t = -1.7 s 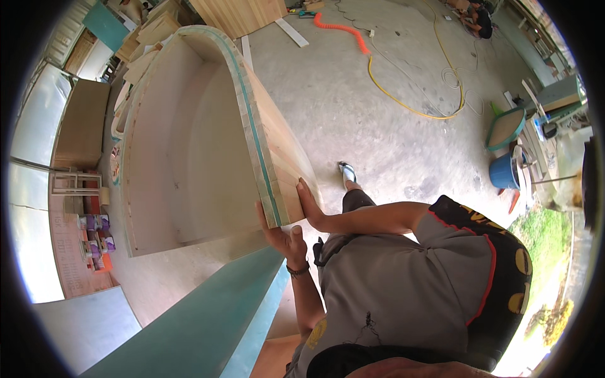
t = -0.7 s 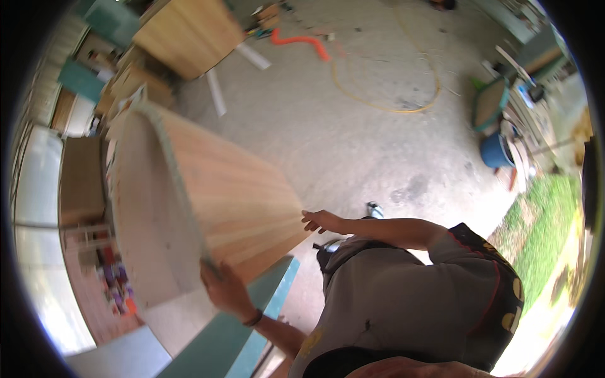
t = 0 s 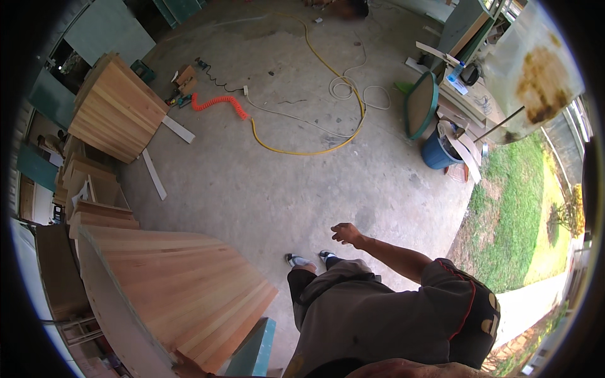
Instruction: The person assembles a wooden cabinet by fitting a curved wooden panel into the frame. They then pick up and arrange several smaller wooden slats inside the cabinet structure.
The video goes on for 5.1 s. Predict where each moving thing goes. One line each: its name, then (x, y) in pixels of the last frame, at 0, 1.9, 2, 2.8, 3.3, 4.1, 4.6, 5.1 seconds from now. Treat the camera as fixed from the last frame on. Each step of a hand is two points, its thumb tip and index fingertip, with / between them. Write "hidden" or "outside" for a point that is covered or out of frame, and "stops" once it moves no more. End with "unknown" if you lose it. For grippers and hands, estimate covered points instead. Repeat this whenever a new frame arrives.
curved wood-veneer cabinet shell: (170, 288) (141, 230) stops
left hand: (175, 352)/(176, 366) (223, 144)/(224, 150) (222, 142)/(223, 148) (181, 128)/(184, 132) (178, 107)/(180, 110) (184, 70)/(184, 74) (185, 34)/(186, 36) (183, 40)/(184, 42)
right hand: (332, 229)/(331, 232) (280, 76)/(282, 78) (278, 78)/(280, 81) (226, 78)/(230, 78) (192, 60)/(194, 62) (205, 34)/(207, 36) (230, 27)/(230, 29) (223, 20)/(223, 21)

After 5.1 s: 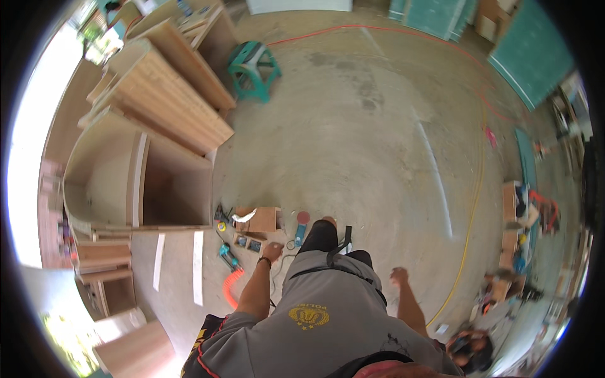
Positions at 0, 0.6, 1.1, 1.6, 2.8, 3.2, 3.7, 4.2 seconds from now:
pointed curved cabinet with black spray marks: (165, 94) (165, 94) (165, 94) (165, 94) (127, 77) (122, 75) (125, 73) (127, 65)
left hand: (275, 239)/(274, 241) (274, 171)/(275, 174) (209, 78)/(209, 83) (158, 43)/(144, 36) (142, 52)/(141, 50) (141, 53)/(140, 51) (139, 52)/(138, 50) (148, 39)/(137, 45)
right hand: (380, 265)/(379, 265) (375, 150)/(373, 152) (327, 81)/(327, 84) (203, 29)/(196, 28) (153, 34)/(151, 38) (151, 34)/(149, 39) (154, 41)/(152, 42) (146, 38)/(138, 38)

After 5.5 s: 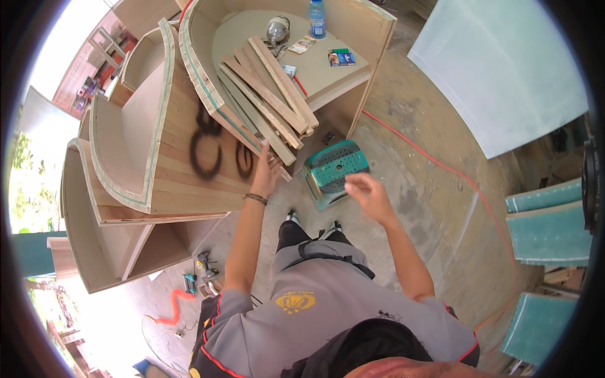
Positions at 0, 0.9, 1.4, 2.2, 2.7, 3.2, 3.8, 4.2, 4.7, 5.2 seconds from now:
bundle of wooden slats: (268, 99) (261, 90) (261, 84) (415, 110) (451, 162) (379, 191) (342, 170) (338, 172) (338, 173) (344, 169)
left hand: (265, 145)/(275, 152) (276, 127)/(286, 129) (283, 122)/(284, 121) (445, 170)/(418, 148) (454, 217)/(437, 190) (390, 219)/(376, 211) (359, 198)/(345, 193) (356, 196)/(338, 199) (350, 191)/(321, 193) (362, 201)/(336, 199)
right hand: (348, 187)/(348, 181) (282, 116)/(296, 111) (282, 126)/(293, 100) (443, 183)/(443, 150) (448, 226)/(456, 206) (391, 228)/(389, 214) (362, 202)/(359, 189) (358, 203)/(358, 193) (365, 202)/(368, 181) (398, 199)/(400, 189)

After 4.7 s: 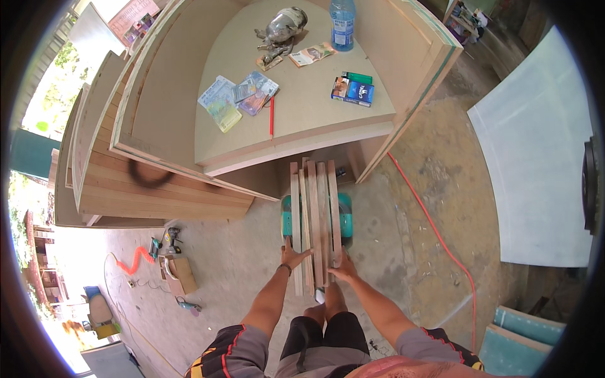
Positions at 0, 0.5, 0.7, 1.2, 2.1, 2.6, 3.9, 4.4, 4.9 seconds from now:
small pile of colorful banknotes: (246, 100) (246, 100) (246, 100) (246, 100) (246, 100) (246, 100) (255, 87) (245, 84) (243, 92)
left hand: (314, 253)/(285, 238) (317, 274)/(292, 257) (309, 295)/(288, 285) (352, 269)/(333, 262) (347, 102)/(360, 70) (341, 104)/(329, 80) (266, 105)/(249, 80) (242, 83)/(237, 86) (250, 97)/(226, 111)
right hand: (329, 269)/(346, 247) (366, 285)/(378, 272) (390, 294)/(395, 290) (439, 245)/(438, 246) (442, 194)/(440, 196) (401, 151)/(391, 150) (390, 153)/(382, 150) stops

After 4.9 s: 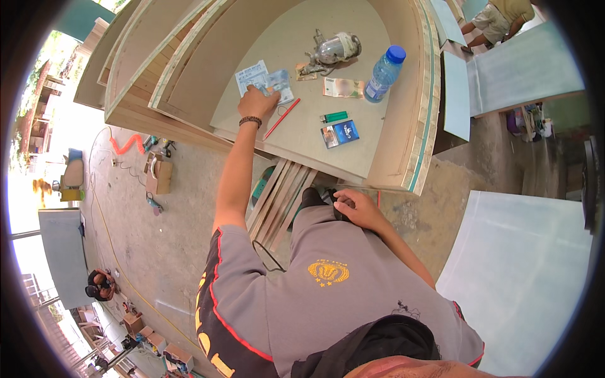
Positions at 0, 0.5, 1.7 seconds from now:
small pile of colorful banknotes: (271, 90) (264, 91) (298, 87)
left hand: (276, 94)/(254, 92) (255, 86)/(247, 84) (310, 90)/(299, 82)
right hand: (339, 205)/(338, 197) (340, 202)/(340, 194) (317, 158)/(320, 144)

